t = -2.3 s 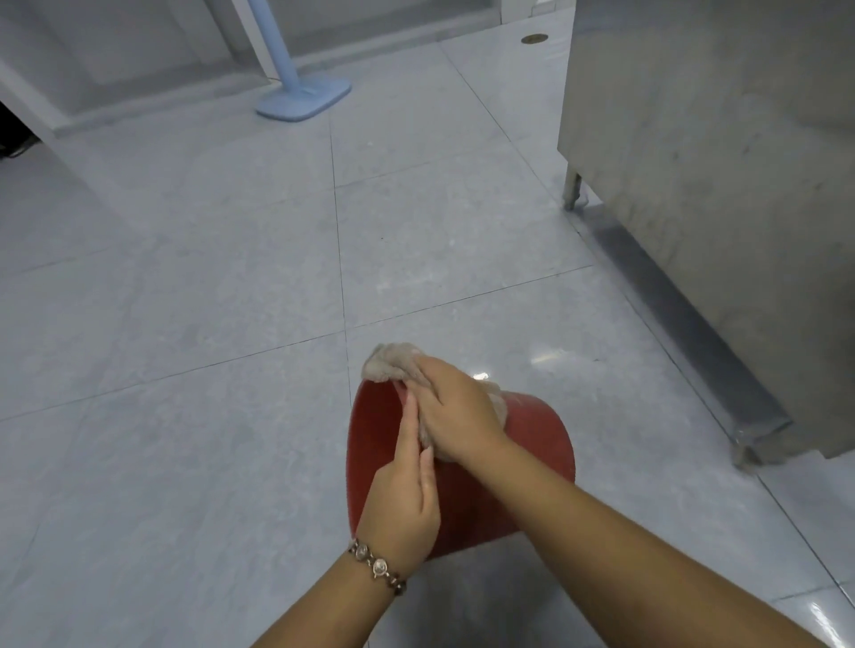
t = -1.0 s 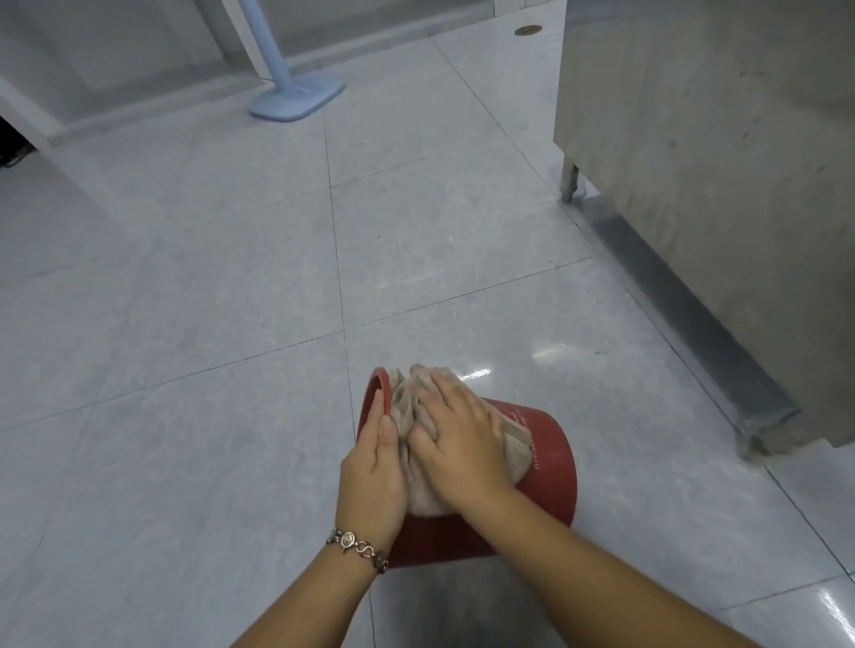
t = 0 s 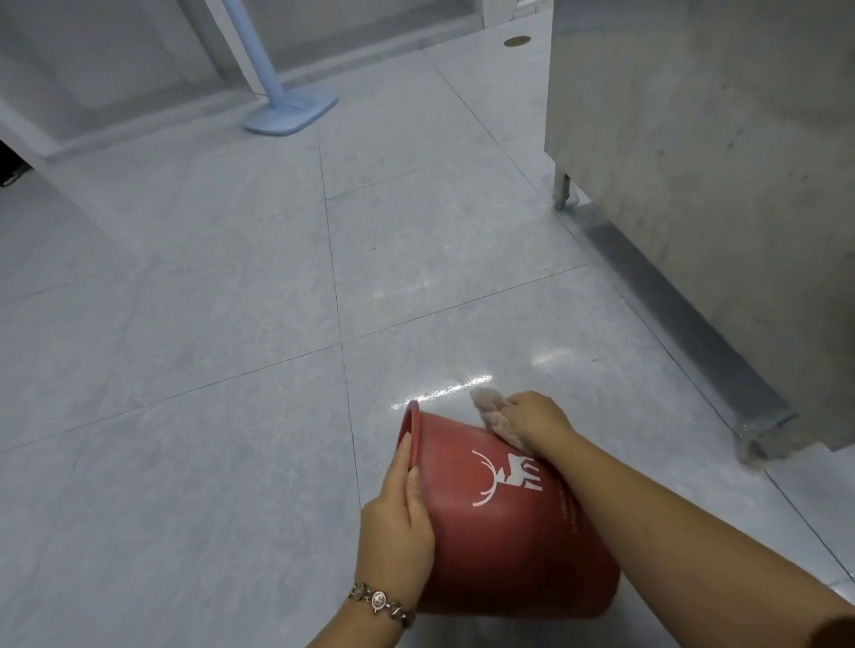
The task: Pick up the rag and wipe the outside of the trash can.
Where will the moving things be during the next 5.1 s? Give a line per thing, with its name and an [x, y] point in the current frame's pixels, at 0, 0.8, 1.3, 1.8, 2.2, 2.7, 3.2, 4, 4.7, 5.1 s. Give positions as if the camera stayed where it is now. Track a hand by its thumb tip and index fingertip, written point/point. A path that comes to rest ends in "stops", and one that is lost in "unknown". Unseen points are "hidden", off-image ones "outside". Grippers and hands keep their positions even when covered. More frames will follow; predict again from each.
red plastic trash can: [505, 518] [462, 467] [471, 468] [464, 505] [482, 482] [474, 464] [478, 471] [503, 477] [430, 482] [375, 498]
beige cloth rag: [500, 415] [539, 402] [505, 431] [487, 478] [459, 439] [508, 395] [487, 388] [489, 456] [534, 480] [473, 436]
left hand: [414, 469]/[418, 424] [396, 430]/[389, 385] [421, 450]/[420, 408] [387, 418]/[376, 387] [399, 441]/[395, 402] [402, 444]/[396, 395] [420, 452]/[418, 406] [420, 442]/[423, 400] [402, 445]/[416, 426] [495, 488]/[481, 430]
right hand: [489, 405]/[496, 423] [538, 388]/[533, 403] [480, 455]/[488, 395] [483, 491]/[476, 452] [409, 453]/[398, 400] [489, 379]/[487, 386] [475, 375]/[479, 386] [477, 484]/[468, 427] [539, 486]/[541, 453] [466, 462]/[467, 430]

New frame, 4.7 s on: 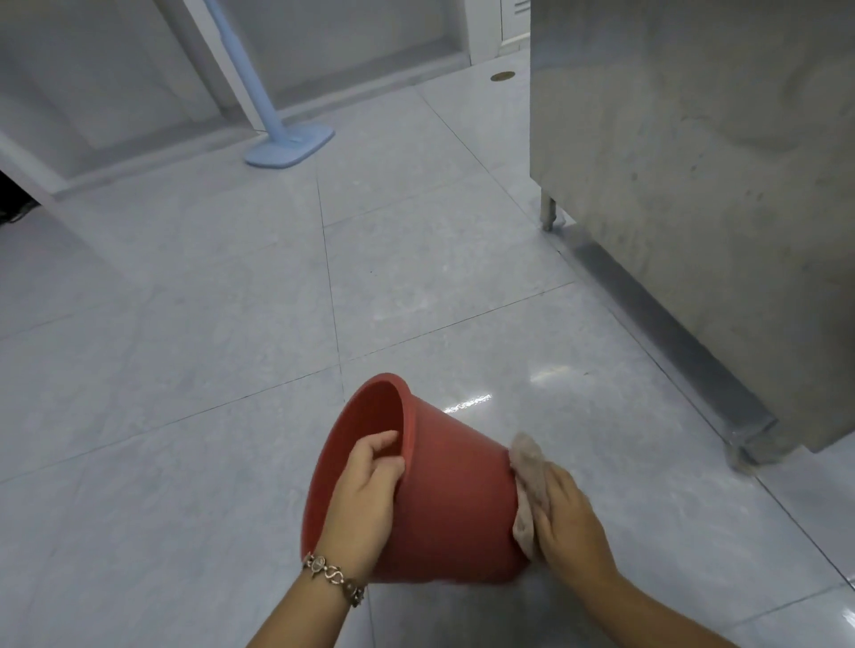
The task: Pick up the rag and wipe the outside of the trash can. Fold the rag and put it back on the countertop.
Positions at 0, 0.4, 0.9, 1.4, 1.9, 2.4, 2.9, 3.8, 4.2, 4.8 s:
red plastic trash can: [425, 492] [372, 508] [442, 436] [496, 461] [506, 476] [472, 338] hidden hidden hidden hidden
beige cloth rag: [529, 492] [466, 448] [559, 428] [662, 344] [647, 305] [472, 130] hidden hidden hidden hidden
left hand: [397, 457]/[411, 438] [487, 495]/[472, 440] [513, 494]/[530, 460] [582, 496]/[586, 465] [638, 449]/[577, 431] [444, 82]/[445, 95] unknown
right hand: [534, 498]/[535, 464] [461, 473]/[461, 442] [542, 387]/[524, 402] [670, 285]/[653, 283] [669, 254]/[642, 254] outside/[434, 89] unknown

